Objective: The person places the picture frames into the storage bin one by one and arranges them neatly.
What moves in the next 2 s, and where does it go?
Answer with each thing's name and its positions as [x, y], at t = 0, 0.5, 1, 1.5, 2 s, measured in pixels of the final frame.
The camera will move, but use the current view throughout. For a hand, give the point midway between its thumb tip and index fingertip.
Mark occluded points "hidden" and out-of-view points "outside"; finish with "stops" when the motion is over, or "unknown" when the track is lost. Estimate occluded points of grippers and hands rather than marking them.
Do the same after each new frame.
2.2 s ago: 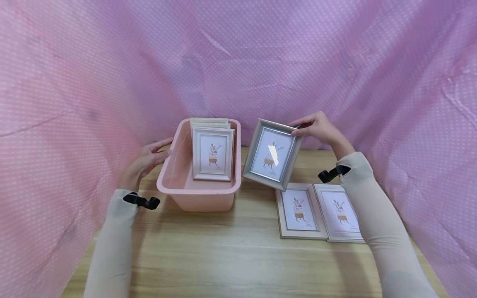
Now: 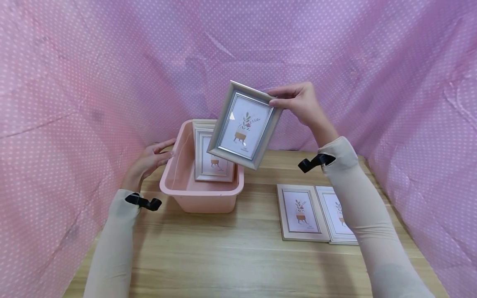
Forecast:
silver-gray picture frame: [244, 126] [232, 129] [226, 132] [221, 138] [218, 144]
right hand: [267, 97] [256, 101] [248, 102] [240, 109] [236, 117]

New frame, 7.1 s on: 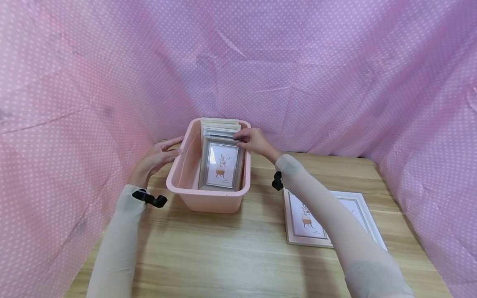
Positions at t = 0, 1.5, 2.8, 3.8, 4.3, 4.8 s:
right hand: [232, 141] [244, 144] [299, 180] [305, 192] [304, 192] [302, 188]

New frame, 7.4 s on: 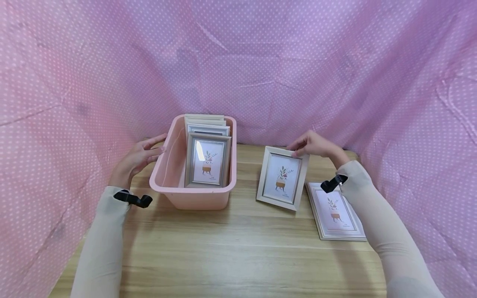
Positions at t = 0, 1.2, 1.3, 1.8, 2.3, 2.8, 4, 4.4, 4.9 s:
cream picture frame with gold trim: [282, 178] [278, 145] [277, 143] [275, 132] [263, 125] [246, 127] [213, 140] [211, 148] [207, 161]
right hand: [289, 153] [294, 119] [294, 116] [295, 105] [285, 97] [266, 98] [229, 111] [223, 121] [216, 134]

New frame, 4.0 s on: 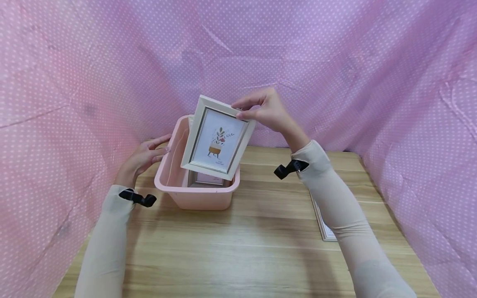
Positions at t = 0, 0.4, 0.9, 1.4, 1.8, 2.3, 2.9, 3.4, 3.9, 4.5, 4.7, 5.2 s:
cream picture frame with gold trim: [218, 139] [216, 147] [211, 160] [210, 166] [210, 171] stops
right hand: [233, 111] [227, 121] [221, 133] [216, 143] [213, 150] [213, 150] [214, 148] [216, 147] [218, 147] stops

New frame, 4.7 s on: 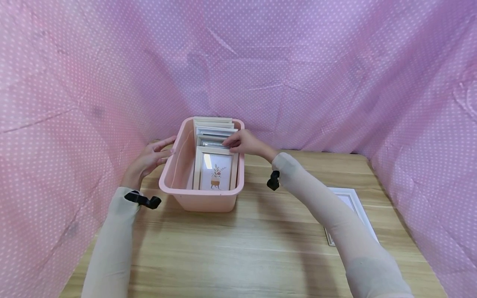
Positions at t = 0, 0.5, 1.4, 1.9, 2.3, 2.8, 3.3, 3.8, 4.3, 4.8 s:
white ridged picture frame: [352, 210] [352, 210] [352, 210] [352, 210] [352, 210] [352, 210] [352, 210] [347, 212] [344, 210] [341, 207]
right hand: [224, 148] [225, 146] [275, 156] [315, 170] [334, 179] [341, 191] stops

